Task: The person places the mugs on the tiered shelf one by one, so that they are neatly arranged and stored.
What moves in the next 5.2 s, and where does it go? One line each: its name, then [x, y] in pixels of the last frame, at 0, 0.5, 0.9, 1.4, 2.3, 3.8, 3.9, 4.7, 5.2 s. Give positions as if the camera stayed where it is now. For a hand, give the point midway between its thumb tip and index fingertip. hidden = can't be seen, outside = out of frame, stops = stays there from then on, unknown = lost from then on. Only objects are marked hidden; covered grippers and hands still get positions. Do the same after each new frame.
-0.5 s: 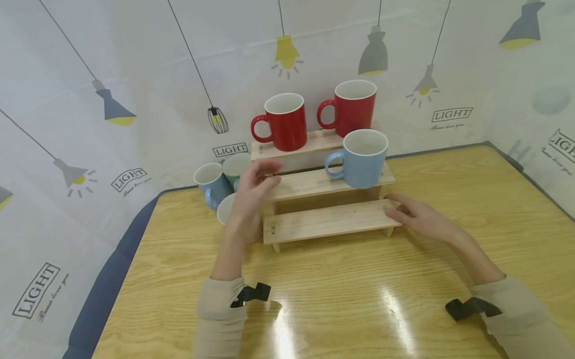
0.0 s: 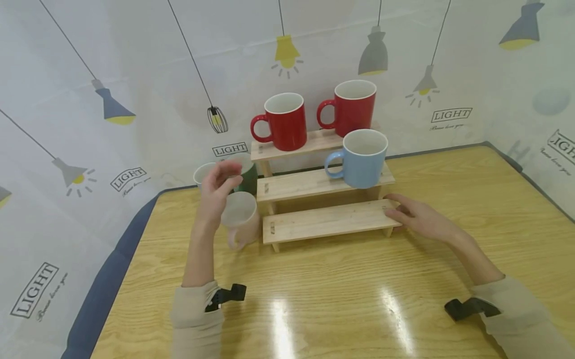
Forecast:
light blue mug: [207, 178] [207, 178] [207, 178] [207, 178] [213, 184] [190, 185] [189, 183] [224, 172] [259, 170]
left hand: [243, 172] [213, 183] [202, 189] [208, 195] [216, 197] [178, 203] [177, 201] [205, 190] [238, 185]

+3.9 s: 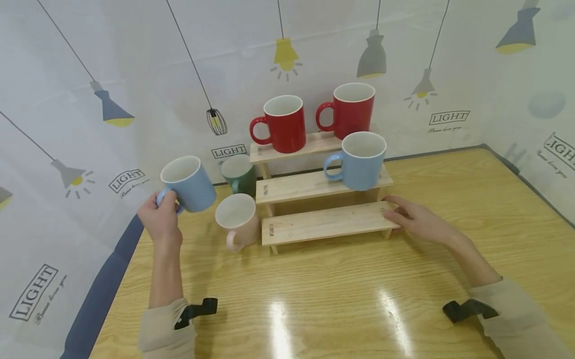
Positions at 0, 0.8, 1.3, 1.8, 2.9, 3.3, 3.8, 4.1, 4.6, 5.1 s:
light blue mug: [189, 184] [224, 174] [258, 172] [282, 174] [294, 171] stops
left hand: [176, 203] [204, 192] [237, 187] [259, 187] [271, 180] [270, 178] [273, 174] [273, 173] [255, 176] [236, 192]

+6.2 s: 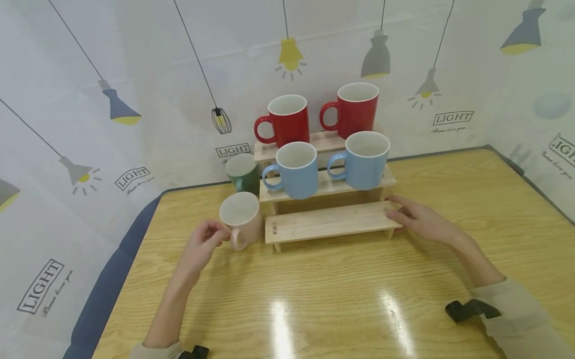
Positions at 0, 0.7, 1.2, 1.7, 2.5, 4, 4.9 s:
pale pink mug: [242, 218] [242, 219] [240, 217] [240, 220] [232, 220] [305, 218] [350, 211]
left hand: [231, 227] [248, 236] [241, 232] [234, 230] [220, 230] [284, 227] [320, 218]

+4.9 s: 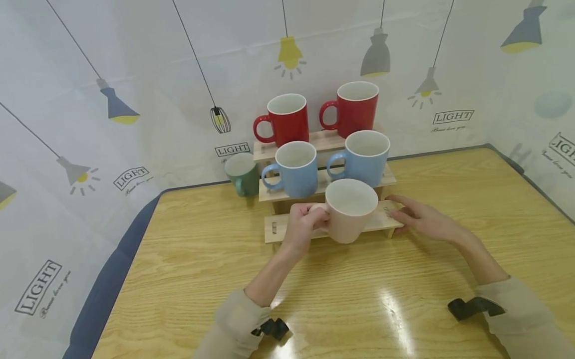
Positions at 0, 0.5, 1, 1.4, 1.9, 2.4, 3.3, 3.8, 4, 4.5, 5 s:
pale pink mug: [349, 210] [361, 207] [367, 205] [372, 205] stops
left hand: [320, 217] [330, 214] [337, 214] [343, 215] [342, 213] [339, 207] [301, 222] [267, 222] [249, 216] [234, 203] [239, 190]

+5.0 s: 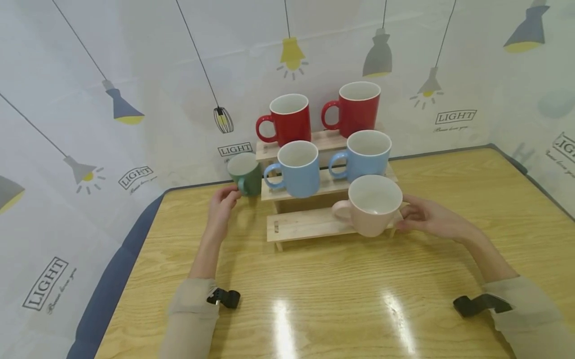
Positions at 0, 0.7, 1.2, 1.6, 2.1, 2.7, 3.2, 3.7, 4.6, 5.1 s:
green mug: [244, 174] [245, 173] [245, 176] [244, 183] [239, 192] [229, 195] [223, 201] [243, 210] [288, 218] [297, 217]
left hand: [242, 189] [251, 185] [246, 187] [237, 191] [228, 197] [214, 204] [201, 213] [220, 220] [264, 224] [273, 222]

